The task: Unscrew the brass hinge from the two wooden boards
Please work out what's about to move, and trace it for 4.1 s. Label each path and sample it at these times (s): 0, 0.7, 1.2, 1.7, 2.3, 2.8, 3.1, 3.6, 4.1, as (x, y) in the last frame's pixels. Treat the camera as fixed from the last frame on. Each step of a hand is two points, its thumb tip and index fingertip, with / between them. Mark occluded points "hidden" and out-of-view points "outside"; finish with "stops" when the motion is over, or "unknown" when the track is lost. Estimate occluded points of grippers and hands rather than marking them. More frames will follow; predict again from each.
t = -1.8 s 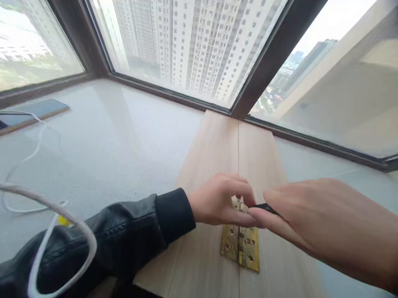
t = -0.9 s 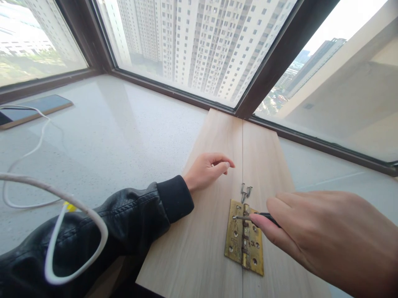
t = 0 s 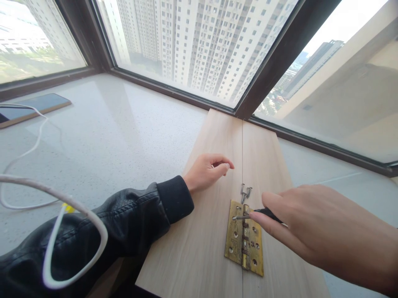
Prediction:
black-handled screwdriver: (261, 214) (258, 216) (259, 216) (259, 216) (253, 212) (258, 218) stops
right hand: (254, 213)/(280, 230) (263, 221)/(279, 229) unknown

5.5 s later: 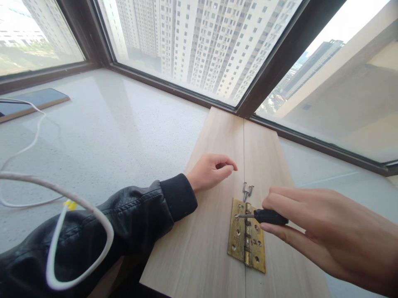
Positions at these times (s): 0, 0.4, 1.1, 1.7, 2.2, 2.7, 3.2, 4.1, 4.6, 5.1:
black-handled screwdriver: (261, 216) (261, 215) (262, 212) (263, 210) (263, 219) (269, 218) (275, 221) (302, 209) (312, 205) (311, 204)
silver screw: (244, 186) (244, 186) (244, 186) (244, 186) (244, 186) (244, 186) (244, 185) (262, 220) hidden hidden
left hand: (229, 168)/(236, 172) (229, 169)/(237, 172) (228, 168)/(236, 172) (228, 168)/(237, 172) (228, 169)/(236, 172) (239, 184)/(242, 179) (242, 188)/(242, 182) (261, 223)/(253, 219) (259, 220)/(249, 217) (257, 218)/(249, 218)
right hand: (267, 223)/(277, 229) (259, 216)/(277, 224) unknown

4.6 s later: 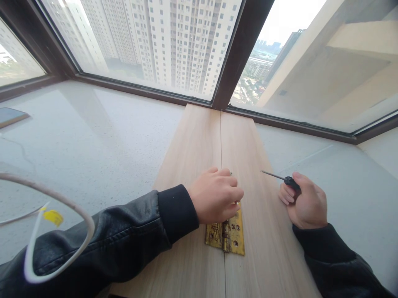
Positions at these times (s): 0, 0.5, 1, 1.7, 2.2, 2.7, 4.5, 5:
black-handled screwdriver: (286, 180) (286, 180) (286, 180) (281, 184) (283, 211) (277, 209) (261, 211) (257, 207)
left hand: (237, 205)/(228, 203) (236, 203)/(227, 205) (238, 209)/(228, 214) (238, 217)/(237, 213) (204, 171)/(186, 179) stops
right hand: (298, 171)/(292, 186) (294, 171)/(287, 181) (293, 172)/(286, 180) (286, 183)/(283, 180) (285, 216)/(281, 207) (280, 214)/(276, 207) (263, 219)/(251, 205) (258, 214)/(243, 196)

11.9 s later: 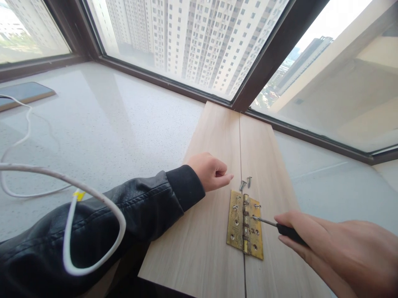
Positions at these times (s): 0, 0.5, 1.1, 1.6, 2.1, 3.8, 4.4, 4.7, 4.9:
black-handled screwdriver: hidden (277, 223) (270, 221) (270, 222) hidden (284, 222) (281, 214) (286, 215) (287, 214)
left hand: (231, 176)/(211, 179) (232, 176)/(212, 178) (232, 176)/(212, 178) (232, 176)/(212, 178) (232, 175)/(212, 177) (217, 156)/(201, 162) (217, 156)/(203, 161) (217, 157)/(204, 163) (216, 160)/(202, 165)

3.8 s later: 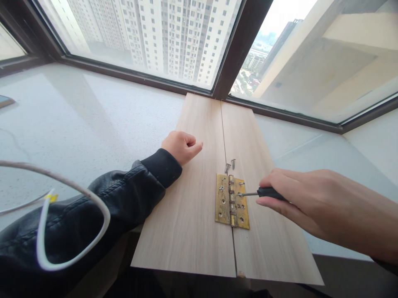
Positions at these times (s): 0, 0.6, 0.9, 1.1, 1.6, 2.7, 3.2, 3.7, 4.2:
left hand: (200, 144)/(185, 152) (201, 144)/(187, 151) (201, 145)/(188, 152) (200, 148)/(187, 155) (200, 151)/(186, 157) (203, 156)/(188, 160) stops
right hand: (265, 199)/(268, 199) (257, 194)/(275, 196) (251, 185)/(272, 191) (254, 183)/(273, 188) (251, 189)/(274, 198) (268, 164)/(250, 168) (275, 181)/(267, 173) (263, 182)/(260, 180) (280, 176)/(264, 176)

